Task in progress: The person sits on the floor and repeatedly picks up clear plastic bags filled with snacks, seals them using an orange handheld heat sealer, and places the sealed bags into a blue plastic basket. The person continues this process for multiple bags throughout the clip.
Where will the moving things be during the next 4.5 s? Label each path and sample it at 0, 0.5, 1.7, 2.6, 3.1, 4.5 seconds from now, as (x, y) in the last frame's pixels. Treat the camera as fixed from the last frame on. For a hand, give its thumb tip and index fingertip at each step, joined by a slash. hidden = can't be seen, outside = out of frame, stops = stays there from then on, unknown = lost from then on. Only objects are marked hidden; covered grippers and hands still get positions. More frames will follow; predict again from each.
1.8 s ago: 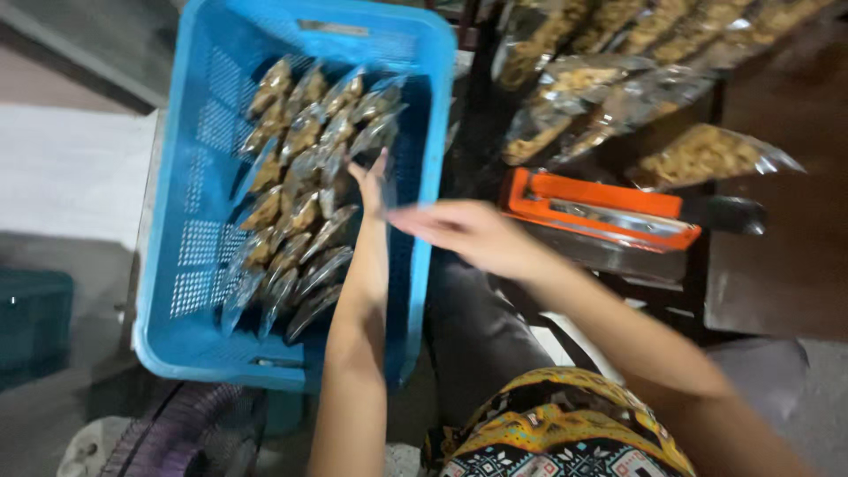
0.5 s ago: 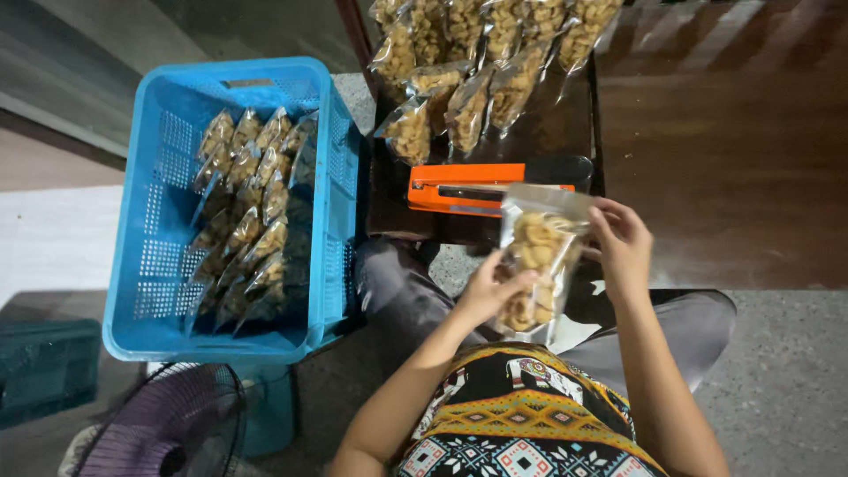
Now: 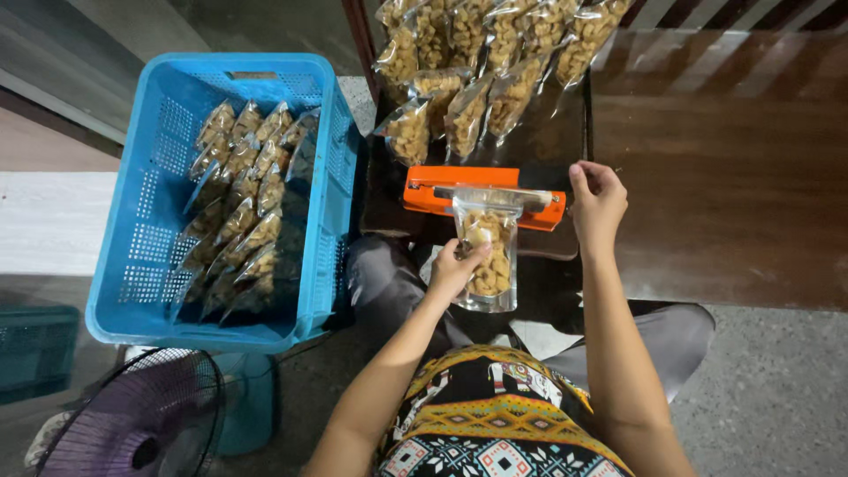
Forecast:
clear bag of snacks: (486, 252) (484, 247) (489, 249) (489, 248) (490, 245) (252, 211)
left hand: (488, 249)/(473, 249) (485, 241)/(474, 242) (490, 240)/(478, 243) (490, 240)/(478, 242) (490, 237)/(478, 243) (261, 255)/(229, 218)
right hand: (576, 167)/(580, 166) (565, 175)/(566, 173) (572, 183)/(565, 184) (573, 183)/(564, 182) (574, 179)/(565, 178) (306, 208)/(287, 157)

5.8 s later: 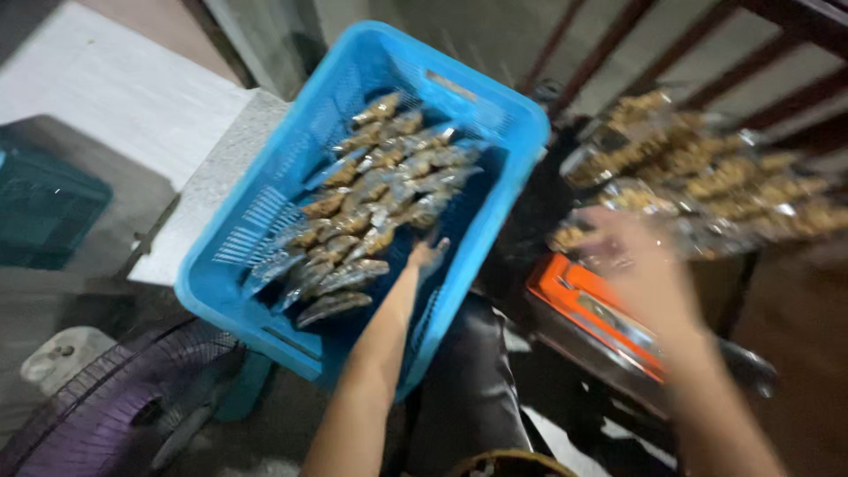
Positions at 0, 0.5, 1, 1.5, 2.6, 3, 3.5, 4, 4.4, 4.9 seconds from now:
clear bag of snacks: (722, 241) (698, 272) outside (635, 434) (602, 397) (602, 399) (606, 400) stops
left hand: (449, 242)/(436, 231) (444, 242)/(446, 231) (699, 438)/(703, 356) (628, 449)/(609, 397) (607, 386)/(594, 371) (608, 388)/(591, 372) (610, 389)/(591, 371) (613, 389)/(590, 374) (613, 390)/(593, 378) (608, 385)/(592, 378)
right hand: (589, 263)/(586, 237) (753, 272)/(758, 253) outside (718, 394)/(724, 384) (705, 367)/(692, 361) (708, 372)/(692, 364) stops

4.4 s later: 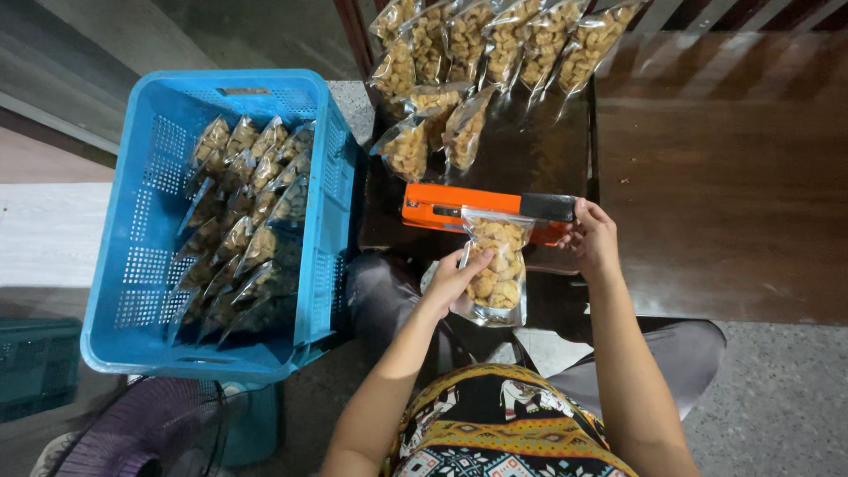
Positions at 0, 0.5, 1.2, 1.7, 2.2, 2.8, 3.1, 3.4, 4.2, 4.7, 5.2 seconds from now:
orange heat sealer: (486, 211) (485, 211) (469, 209) (469, 209) (469, 209) (469, 209) (469, 209) (469, 209) (469, 209) (484, 214) (487, 213)
clear bag of snacks: (497, 268) (494, 270) (489, 286) (344, 263) (294, 238) (285, 239) stops
clear bag of snacks: (465, 130) (465, 130) (465, 130) (465, 130) (465, 130) (465, 130) (465, 130) (477, 125) (513, 278) (504, 273) (500, 271)
left hand: (489, 255)/(489, 256) (488, 254)/(490, 256) (485, 281)/(483, 270) (353, 296)/(326, 236) (347, 260)/(347, 268) (365, 226)/(364, 233) (358, 212)/(360, 219) (303, 210)/(310, 199) (514, 305)/(511, 257) (512, 283)/(502, 246) (505, 277)/(496, 240)
right hand: (583, 199)/(570, 203) (583, 200)/(570, 203) (561, 235)/(568, 221) (386, 271)/(354, 225) (287, 229)/(268, 231) (314, 209)/(293, 194) (466, 111)/(446, 78) (511, 97)/(508, 93) (569, 195)/(573, 184) (573, 185)/(582, 183) (576, 196)/(575, 196)

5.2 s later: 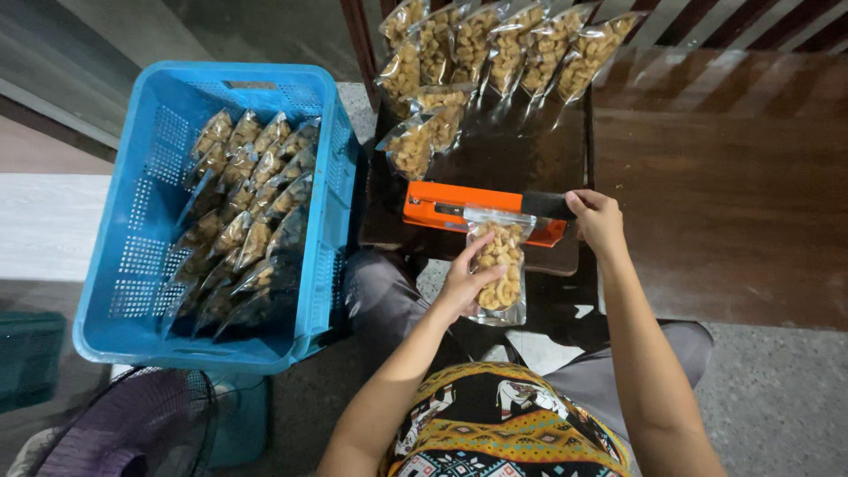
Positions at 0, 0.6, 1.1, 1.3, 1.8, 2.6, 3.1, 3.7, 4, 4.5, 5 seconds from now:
orange heat sealer: (485, 211) (484, 210) (481, 208) (482, 208) (482, 210) (461, 199) stops
clear bag of snacks: (497, 266) (495, 267) (496, 265) (496, 266) (497, 266) (481, 281) (380, 294) (216, 293) (258, 291) (288, 273) (274, 260)
left hand: (503, 271)/(494, 236) (503, 271)/(493, 234) (503, 270)/(493, 235) (504, 269)/(494, 233) (503, 269)/(492, 233) (484, 290)/(484, 247) (400, 337)/(386, 263) (285, 302)/(221, 294) (312, 310)/(315, 309) (342, 275)/(325, 259) (339, 264)/(328, 265)
right hand: (570, 196)/(569, 197) (568, 198)/(562, 200) (571, 196)/(562, 201) (571, 194)/(561, 200) (571, 195)/(560, 202) (541, 184)/(556, 161) (430, 275)/(415, 248) (270, 279)/(216, 269) (285, 276)/(257, 281) (299, 271)/(271, 271) (446, 124)/(423, 96)

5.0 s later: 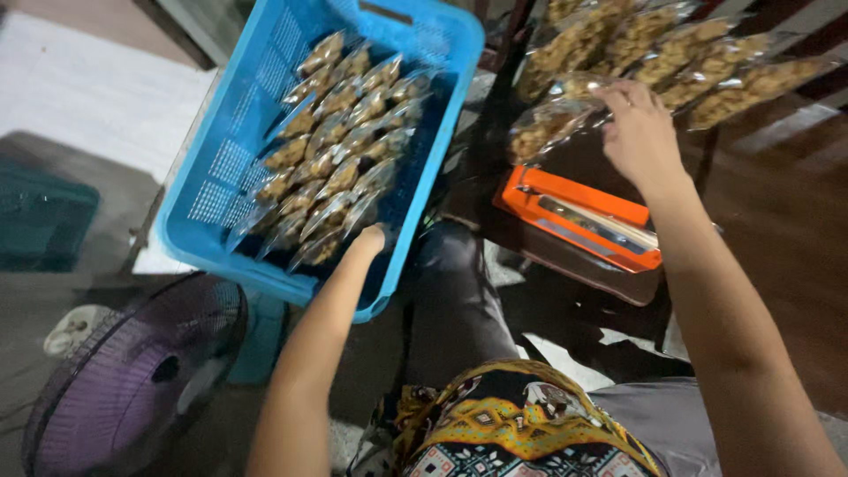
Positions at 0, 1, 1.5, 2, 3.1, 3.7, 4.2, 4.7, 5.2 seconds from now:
orange heat sealer: (583, 219) (583, 219) (611, 217) (585, 220) (577, 216) (578, 214) (576, 213) (577, 215) (582, 219)
clear bag of snacks: (583, 95) (715, 239) (564, 279) (566, 275) (566, 275) (568, 274) (570, 273) (573, 275) (576, 279)
left hand: (409, 229)/(394, 226) (697, 302)/(718, 211) (578, 290)/(561, 253) (578, 273)/(564, 242) (587, 288)/(560, 235) stops
right hand: (604, 129)/(594, 92) (836, 235)/outside (721, 226)/(723, 222) (688, 230)/(686, 231) (679, 229)/(663, 233) (684, 228)/(668, 231) (686, 230)/(667, 232) (688, 231)/(671, 241) (696, 232)/(681, 231)

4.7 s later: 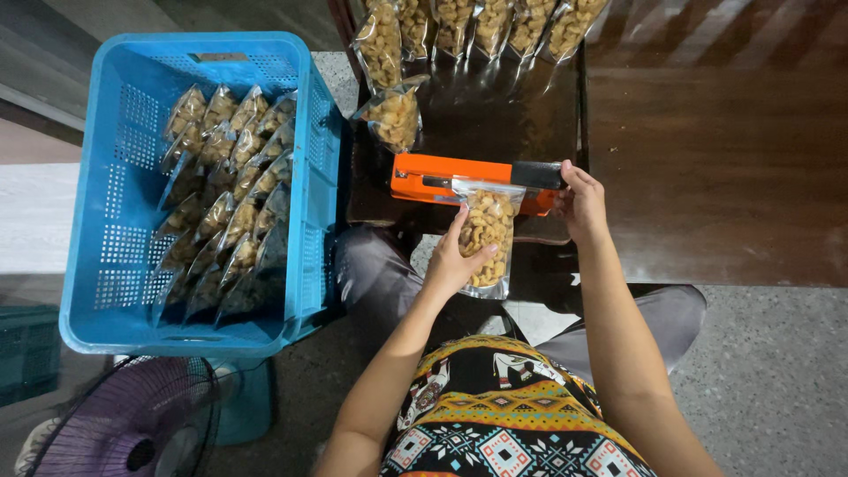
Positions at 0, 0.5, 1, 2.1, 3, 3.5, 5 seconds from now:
clear bag of snacks: (486, 238) (488, 242) (466, 265) (264, 292) (273, 276) (254, 298) (254, 298)
clear bag of snacks: (395, 117) (395, 117) (395, 117) (395, 117) (395, 117) (395, 117) (440, 107)
left hand: (495, 249)/(463, 209) (496, 251)/(463, 209) (462, 305)/(449, 238) (314, 274)/(315, 288) (316, 272)/(310, 284) (282, 277)/(274, 264) (422, 142)/(449, 106)
right hand: (567, 161)/(558, 175) (570, 160)/(560, 163) (524, 215)/(521, 189) (257, 292)/(239, 292) (378, 214)/(371, 199) (399, 118)/(385, 90) (486, 131)/(487, 121)

